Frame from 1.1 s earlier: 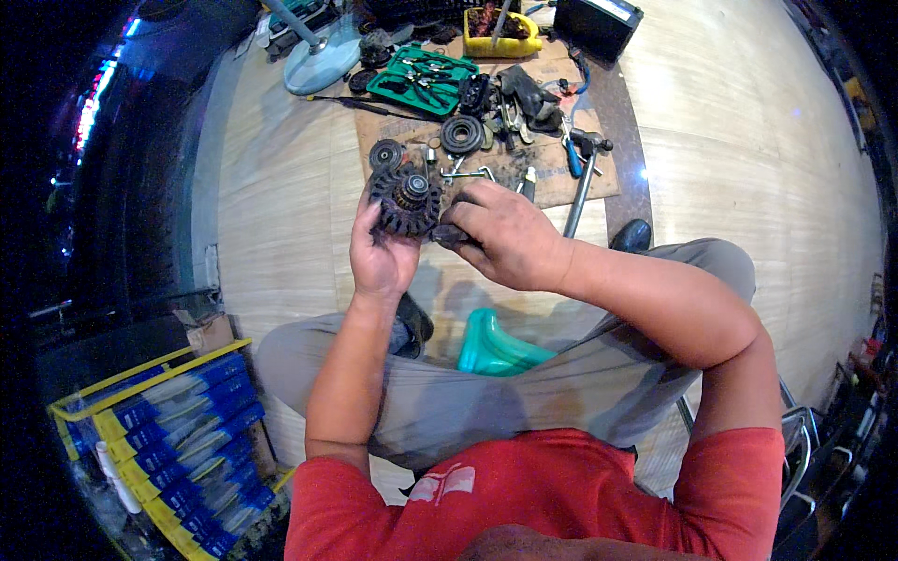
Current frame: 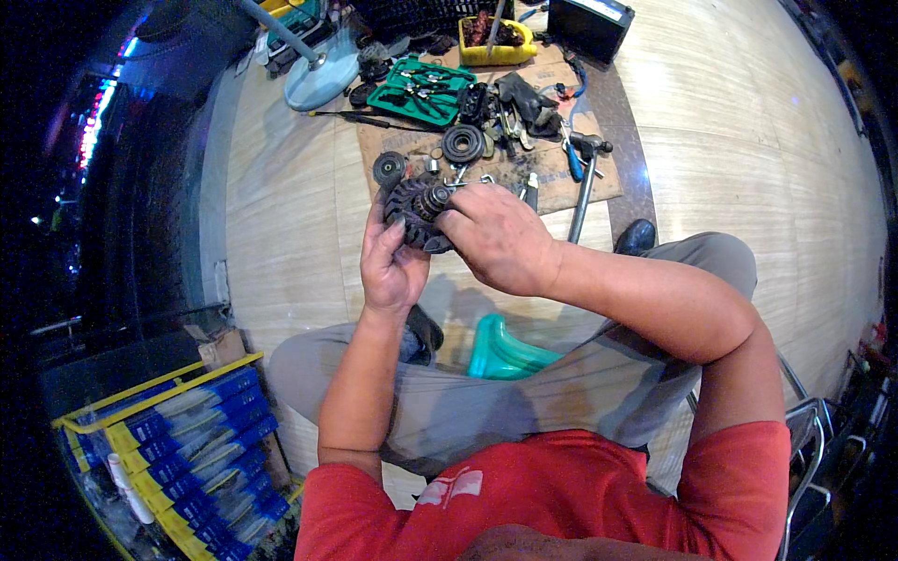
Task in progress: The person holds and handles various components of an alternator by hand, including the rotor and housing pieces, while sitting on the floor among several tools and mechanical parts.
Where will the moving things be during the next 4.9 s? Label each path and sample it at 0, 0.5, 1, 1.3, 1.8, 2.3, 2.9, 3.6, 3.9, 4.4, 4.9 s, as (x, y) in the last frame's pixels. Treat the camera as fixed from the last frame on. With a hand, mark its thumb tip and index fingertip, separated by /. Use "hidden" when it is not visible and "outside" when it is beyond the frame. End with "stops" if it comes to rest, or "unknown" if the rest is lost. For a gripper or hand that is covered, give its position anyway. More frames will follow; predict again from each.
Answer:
black finned alternator rotor: (421, 213) (425, 214) (420, 226) (410, 230) (419, 232) (436, 236) (447, 239) stops
yellow and black handled pliers: (529, 192) (529, 192) (525, 182) (514, 173) (514, 171) (498, 220) (488, 225) (491, 233) (490, 233) (481, 229) (482, 228)
small dark piece of sandpaper: hidden hidden (506, 167) (496, 190) (506, 205) (498, 201) (489, 205) (489, 218) (489, 218) (478, 215) (481, 211)
left hand: (395, 222)/(398, 175) (397, 227)/(405, 177) (364, 223)/(412, 186) (351, 209)/(410, 178) (358, 210)/(424, 189) (381, 207)/(433, 194) (401, 208)/(448, 204) (408, 211)/(450, 214) (416, 212)/(446, 215) (396, 209)/(448, 212) (398, 210)/(445, 208)
right hand: (461, 243)/(451, 228) (462, 233)/(456, 215) (495, 159)/(501, 155) (500, 189)/(495, 181) (508, 213)/(515, 201) (530, 222)/(519, 210) (519, 227)/(512, 215) (523, 242)/(519, 234) (518, 239)/(518, 235) (506, 234)/(498, 224) (514, 235)/(506, 226)

